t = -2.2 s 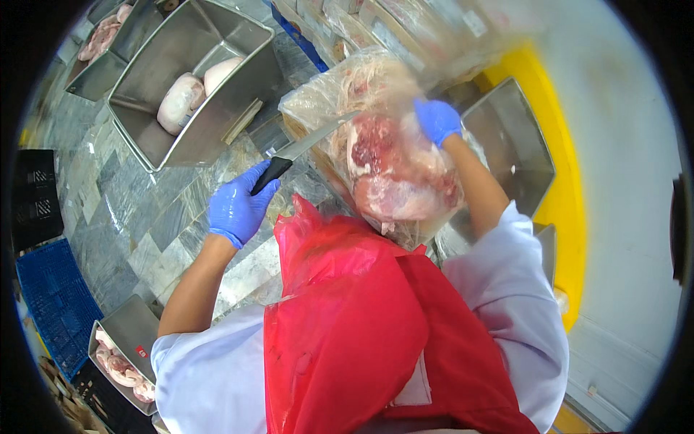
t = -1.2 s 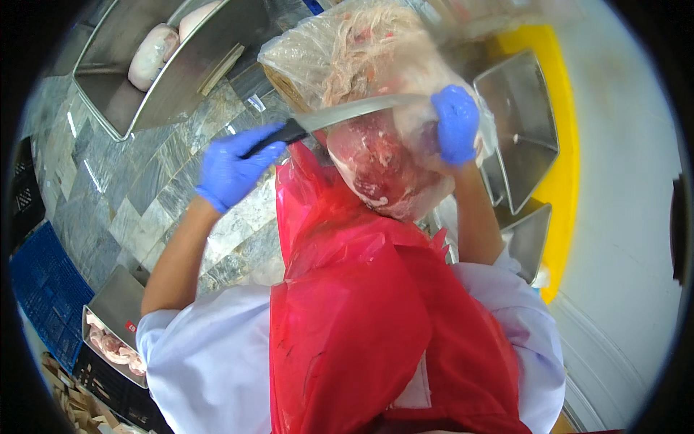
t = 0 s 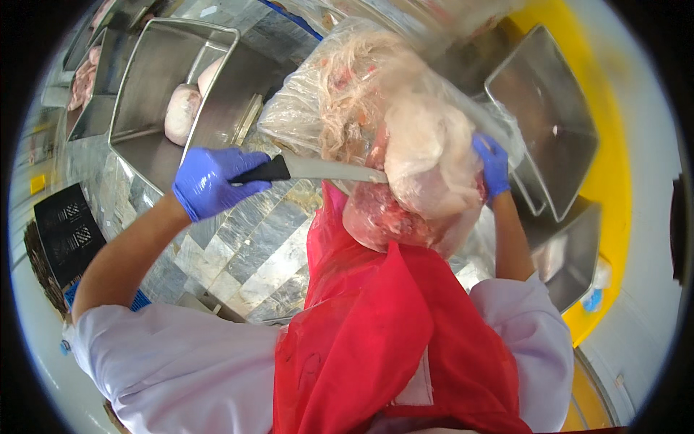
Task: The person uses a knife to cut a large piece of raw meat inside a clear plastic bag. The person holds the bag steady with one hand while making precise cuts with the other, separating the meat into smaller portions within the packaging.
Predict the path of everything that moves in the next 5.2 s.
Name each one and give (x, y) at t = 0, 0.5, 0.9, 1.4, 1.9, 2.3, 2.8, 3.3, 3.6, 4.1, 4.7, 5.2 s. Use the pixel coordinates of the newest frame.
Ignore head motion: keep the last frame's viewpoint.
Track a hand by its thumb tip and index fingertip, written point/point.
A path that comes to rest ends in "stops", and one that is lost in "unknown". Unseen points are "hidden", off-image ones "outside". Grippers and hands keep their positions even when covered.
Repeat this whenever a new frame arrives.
black-handled knife: (306, 168) (343, 206) (364, 217) (319, 222) (330, 242) (354, 220) (348, 196) (360, 195) (367, 234) (351, 206) (357, 200) (358, 198)
large piece of raw meat: (418, 177) (445, 187) (454, 182) (445, 171) (433, 175) (433, 172) (447, 165) (444, 154) (433, 160) (430, 151) (453, 174) (444, 170)
clear plastic meat bag: (428, 146) (445, 155) (453, 146) (446, 133) (432, 136) (432, 132) (442, 129) (434, 121) (423, 122) (425, 115) (462, 138) (446, 130)
left hand: (262, 186)/(263, 158) (312, 231)/(306, 209) (343, 244)/(333, 229) (288, 265)/(279, 240) (299, 281)/(288, 254) (335, 267)/(317, 241) (329, 236)/(315, 221) (343, 224)/(330, 210) (349, 283)/(326, 260) (341, 251)/(321, 235) (343, 242)/(310, 228) (343, 244)/(312, 226)
right hand: (473, 138)/(474, 129) (486, 127)/(486, 125) (496, 122)/(495, 116) (489, 106)/(485, 93) (473, 114)/(471, 100) (479, 121)/(474, 107) (486, 97)/(482, 90) (463, 85)/(456, 74) (453, 90)/(451, 81) (465, 92)/(463, 84) (476, 171)/(483, 149) (448, 145)/(443, 125)

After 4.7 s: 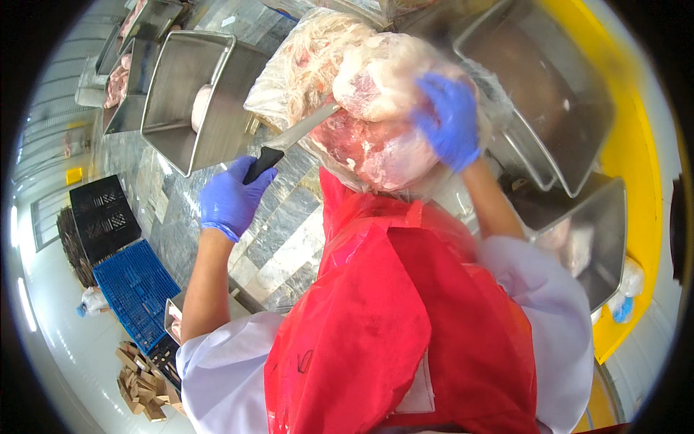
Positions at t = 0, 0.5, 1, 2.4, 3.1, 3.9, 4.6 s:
black-handled knife: (288, 139) (289, 137) (308, 174) (339, 80) (295, 162) (328, 155) (352, 86)
large piece of raw meat: (387, 112) (394, 118) (386, 123) (359, 140) (366, 131) stops
clear plastic meat bag: (388, 76) (386, 78) (375, 85) (374, 100) (371, 95) (369, 94) (384, 98)
left hand: (272, 171)/(252, 164) (273, 174)/(254, 162) (290, 217)/(273, 200) (327, 59)/(289, 50) (263, 207)/(255, 176) (302, 183)/(298, 153) (350, 54)/(319, 49)
right hand: (412, 106)/(418, 84) (389, 92)/(384, 75) (387, 54)/(386, 50) (377, 79)/(356, 82) (380, 80)/(359, 72) (392, 75)/(370, 70) (388, 78)/(378, 66)

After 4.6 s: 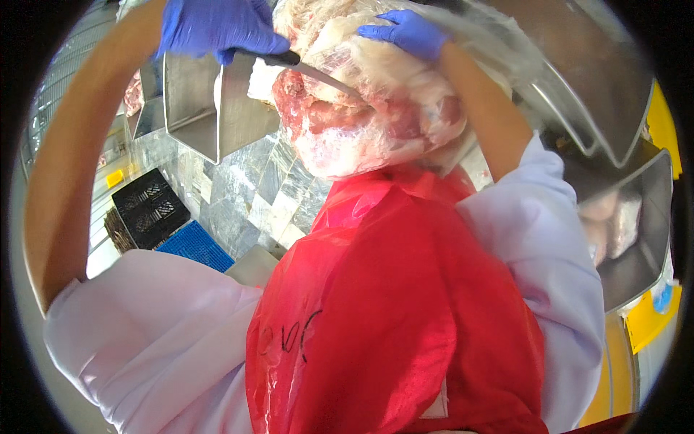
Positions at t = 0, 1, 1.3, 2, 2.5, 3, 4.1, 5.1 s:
black-handled knife: (303, 68) (268, 196) (278, 185) (298, 182) (288, 183) (248, 121) (227, 90) (227, 90)
large piece of raw meat: (369, 103) (360, 96) (347, 104) (363, 113) (360, 114) (387, 85) (392, 83) (391, 91)
clear plastic meat bag: (380, 60) (380, 36) (373, 48) (394, 68) (394, 76) (407, 34) (392, 30) (402, 47)
left hand: (283, 37)/(254, 43) (289, 215)/(282, 204) (294, 211)/(290, 202) (304, 212)/(300, 204) (294, 211)/(290, 203) (270, 146)/(266, 147) (368, 1)/outside (409, 14)/(421, 29)
right hand: (378, 37)/(364, 26) outside (393, 26)/(416, 7) (406, 57)/(407, 70) (426, 31)/(442, 46) (484, 11)/(479, 19) (375, 63)/(414, 25) (409, 84)/(422, 83)

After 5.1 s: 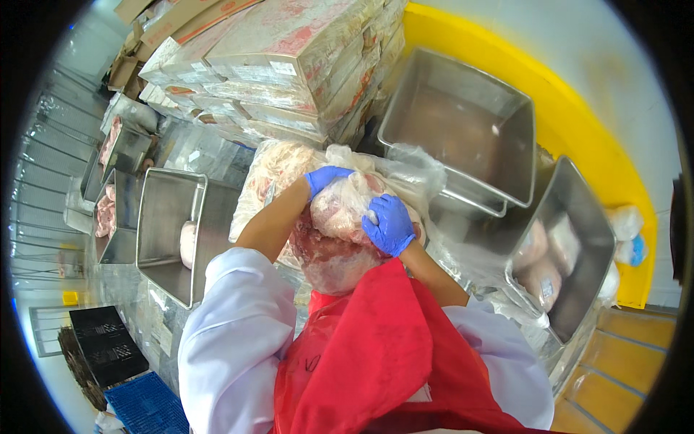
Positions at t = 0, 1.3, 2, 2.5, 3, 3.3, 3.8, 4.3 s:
black-handled knife: (266, 216) (266, 216) (266, 216) (266, 216) (266, 216) (266, 216) (266, 216) (244, 216)
large piece of raw meat: (349, 230) (340, 247) (347, 239) (344, 234) (354, 239) (352, 238) (352, 239) (342, 237)
clear plastic meat bag: (352, 195) (315, 212) (307, 253) (290, 238) (340, 258) (337, 257) (343, 252) (333, 247)
left hand: (353, 169)/(361, 179) (322, 221)/(319, 204) (317, 303)/(318, 273) (269, 221)/(252, 202) (350, 234)/(352, 184) (325, 236)/(322, 193) (312, 238)/(303, 219) (277, 241)/(272, 230)
right hand: (363, 220)/(371, 217) (362, 202)/(372, 221) (359, 210)/(370, 199) (330, 271)/(341, 263) (373, 280)/(372, 260) (374, 279)/(374, 267) (391, 247)/(398, 250) (391, 217)/(397, 221)

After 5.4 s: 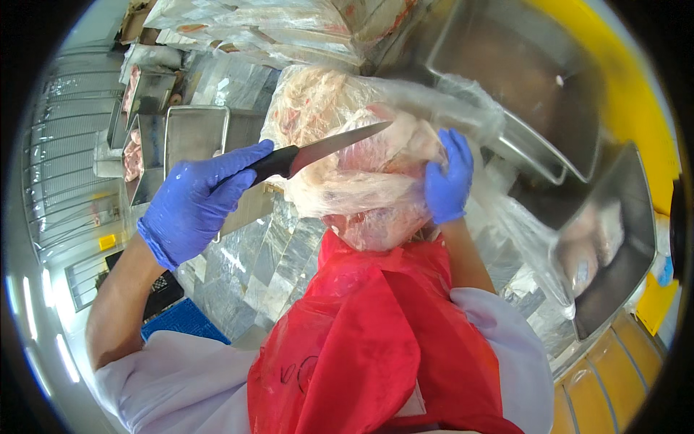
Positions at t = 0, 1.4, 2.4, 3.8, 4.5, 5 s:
black-handled knife: (311, 154) (308, 115) (295, 152) (283, 151) (300, 157) (259, 159)
left hand: (247, 184)/(258, 159) (263, 119)/(274, 117) (266, 160)/(283, 158) (234, 142)/(239, 144) (260, 178)/(274, 176) (237, 178)/(253, 168)
right hand: (433, 162)/(441, 132) (417, 137)/(404, 121) (442, 114)/(433, 106) (420, 110)/(406, 104) (428, 104)/(416, 104) (423, 112)/(411, 95)

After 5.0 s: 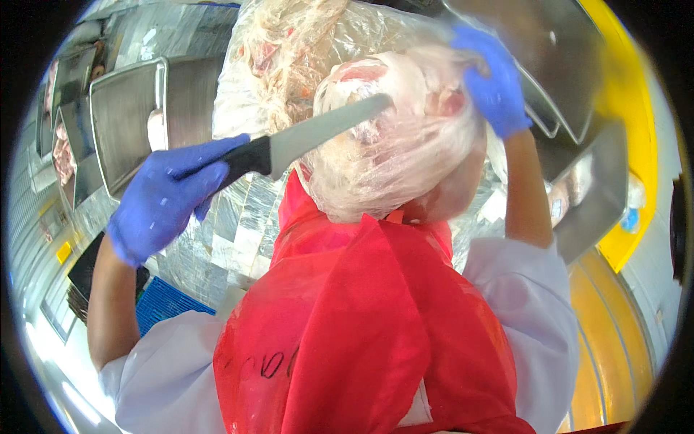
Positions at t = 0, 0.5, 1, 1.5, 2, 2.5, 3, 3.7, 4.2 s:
black-handled knife: (290, 144) (309, 178) (370, 189) (342, 162) (322, 143) (370, 190) (411, 189) (443, 240) (469, 242)
large piece of raw meat: (396, 136) (403, 141) (397, 134) (389, 127) (389, 127) (399, 131) (399, 119) (406, 132) (400, 124)
clear plastic meat bag: (396, 163) (391, 180) (414, 173) (401, 147) (404, 158) (411, 155) (413, 129) (491, 111) (477, 102)
left hand: (227, 169)/(240, 143) (242, 216)/(243, 176) (320, 226)/(306, 190) (311, 204)/(304, 179) (273, 180)/(287, 171) (307, 299)/(297, 258) (356, 271)/(367, 232) (396, 298)/(429, 254) (428, 308)/(457, 261)
right hand: (468, 65)/(455, 42) (409, 223)/(404, 210) (433, 60)/(427, 40) (430, 57)/(416, 41) (441, 73)/(441, 49) (461, 83)/(456, 72) (447, 58)/(440, 51) (489, 51)/(481, 42) (399, 67)/(376, 46)

